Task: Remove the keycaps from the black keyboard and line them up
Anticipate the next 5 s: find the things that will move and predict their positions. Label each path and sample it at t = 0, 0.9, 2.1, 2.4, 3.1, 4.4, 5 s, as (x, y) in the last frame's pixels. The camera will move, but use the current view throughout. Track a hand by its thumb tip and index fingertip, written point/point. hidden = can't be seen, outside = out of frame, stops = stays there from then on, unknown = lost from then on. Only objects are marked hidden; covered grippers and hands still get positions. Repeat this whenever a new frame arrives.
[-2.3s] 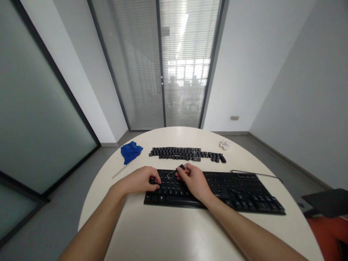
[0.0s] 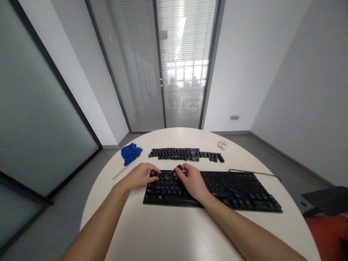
wire keycap puller with black handle: (177, 169) (178, 169) (177, 169) (171, 174) (156, 170) (154, 167) (158, 172)
left hand: (158, 179)/(160, 174) (155, 160)/(156, 158) (151, 162)/(151, 159) (153, 178)/(152, 177) (146, 172)/(148, 172) (150, 178)/(152, 173) (149, 178)/(152, 171)
right hand: (176, 168)/(177, 174) (176, 168)/(177, 173) (174, 169)/(175, 174) (169, 178)/(167, 181) (154, 175)/(151, 175) (150, 172)/(148, 170) (155, 181)/(154, 180)

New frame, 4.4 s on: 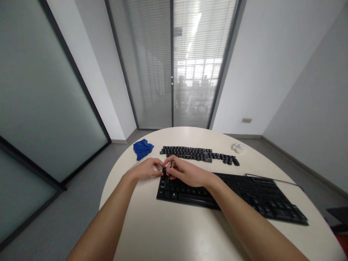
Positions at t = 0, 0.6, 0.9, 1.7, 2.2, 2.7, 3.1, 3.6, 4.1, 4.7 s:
wire keycap puller with black handle: (171, 165) (175, 170) (175, 170) (164, 171) (163, 170) (168, 171) (171, 169) (178, 162) (182, 159) (182, 159)
wide black keycap: hidden hidden hidden hidden hidden (164, 172) (164, 171) (166, 170) (169, 166) (169, 163)
left hand: (164, 174)/(166, 170) (162, 175)/(165, 168) (162, 175)/(164, 169) (158, 174)/(164, 170) (159, 175)/(163, 171) (162, 174)/(165, 169) (163, 175)/(165, 169) (165, 172)/(166, 169) (171, 173)/(171, 165) (171, 166)/(172, 164)
right hand: (168, 168)/(165, 166) (172, 178)/(171, 177) (172, 180)/(170, 180) (161, 179)/(163, 179) (159, 176)/(159, 173) (164, 179)/(164, 177) (166, 178)/(165, 176) (171, 166)/(173, 166) (175, 160)/(178, 160) (176, 160)/(178, 161)

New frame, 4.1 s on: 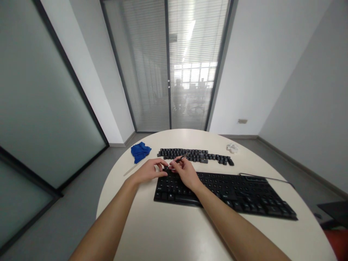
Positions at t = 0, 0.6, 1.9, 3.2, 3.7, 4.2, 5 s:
wire keycap puller with black handle: (178, 161) (178, 161) (177, 162) (171, 176) (170, 180) (159, 178) (169, 177)
wide black keycap: (166, 167) (166, 165) (158, 156) stops
left hand: (167, 174)/(168, 167) (167, 167)/(169, 166) (158, 160)/(159, 156) (163, 172)/(165, 169) (162, 177)/(165, 173) (159, 176)/(164, 173) (160, 181)/(163, 178)
right hand: (171, 162)/(174, 162) (172, 161)/(174, 163) (169, 164)/(171, 163) (169, 188)/(165, 189) (164, 190)/(161, 192) (159, 189)/(155, 188) (164, 189)/(162, 189)

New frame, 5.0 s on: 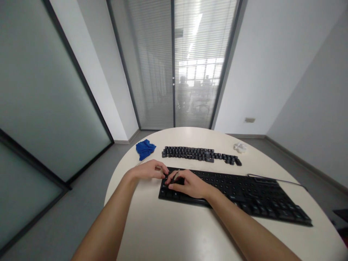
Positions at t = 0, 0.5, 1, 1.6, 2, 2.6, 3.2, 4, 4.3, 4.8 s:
wire keycap puller with black handle: (175, 175) (182, 169) (183, 165) (185, 164) (183, 164) (186, 163) (182, 167) (180, 174) (184, 171) (187, 167)
wide black keycap: (165, 178) (170, 178) (170, 172) (172, 170) (172, 167) (163, 159) (165, 158) stops
left hand: (165, 179)/(169, 176) (168, 185)/(169, 181) (168, 174)/(169, 173) (170, 170)/(170, 170) (173, 169)/(172, 168) (161, 161)/(158, 159) (163, 161)/(161, 157) (172, 175)/(174, 170) (172, 178)/(174, 172) (177, 182)/(177, 177)
right hand: (170, 188)/(168, 187) (173, 177)/(172, 174) (176, 171)/(176, 167) (179, 168)/(179, 165) (178, 169)/(178, 166) (182, 164)/(182, 164) (176, 166)/(174, 170) (175, 183)/(173, 185) (178, 175)/(177, 178) (181, 169)/(179, 171)

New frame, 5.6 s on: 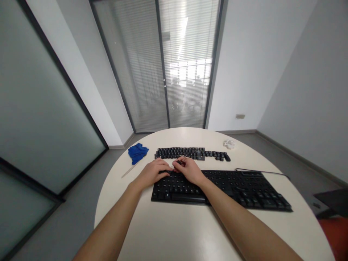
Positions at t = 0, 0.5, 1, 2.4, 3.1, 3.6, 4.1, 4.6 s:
wire keycap puller with black handle: (179, 162) (180, 161) (180, 161) (179, 163) (174, 177) (179, 170) (181, 165) (181, 164)
small black keycap: (170, 170) (164, 160) stops
small black keycap: hidden hidden hidden hidden hidden (173, 183) (173, 178) (173, 174)
left hand: (170, 174)/(174, 172) (164, 163)/(166, 159) (164, 161)/(164, 158) (156, 163)/(157, 158) (165, 168)/(167, 168) (170, 182)/(172, 179) (172, 180)/(173, 176) (172, 179)/(174, 169)
right hand: (173, 163)/(173, 166) (176, 160)/(176, 163) (175, 160)/(176, 164) (174, 162)/(175, 166) (169, 186)/(169, 185) (174, 175)/(174, 177) (175, 168)/(175, 169) (175, 167)/(175, 168)

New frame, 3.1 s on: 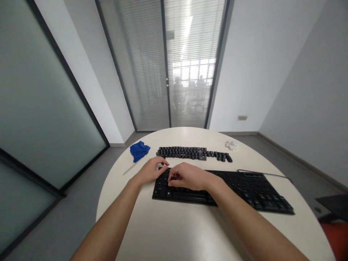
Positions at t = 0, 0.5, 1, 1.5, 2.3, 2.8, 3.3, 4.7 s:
wire keycap puller with black handle: (176, 175) (181, 169) (183, 164) (183, 164) (183, 160) (184, 157) stops
small black keycap: hidden (175, 182) (174, 176) (174, 173) (175, 169) (175, 166) stops
left hand: (167, 167)/(169, 166) (172, 181)/(174, 178) (174, 179)/(175, 175) (174, 178)/(176, 168) (174, 170)/(175, 168) (176, 169)/(174, 166) (175, 167)/(178, 163) (175, 164)/(178, 159)
right hand: (171, 185)/(170, 183) (176, 173)/(176, 175) (177, 167)/(176, 168) (177, 166)/(177, 167) (179, 160)/(178, 164) (179, 158)/(178, 163) (181, 155)/(179, 160) (180, 160)/(177, 163)

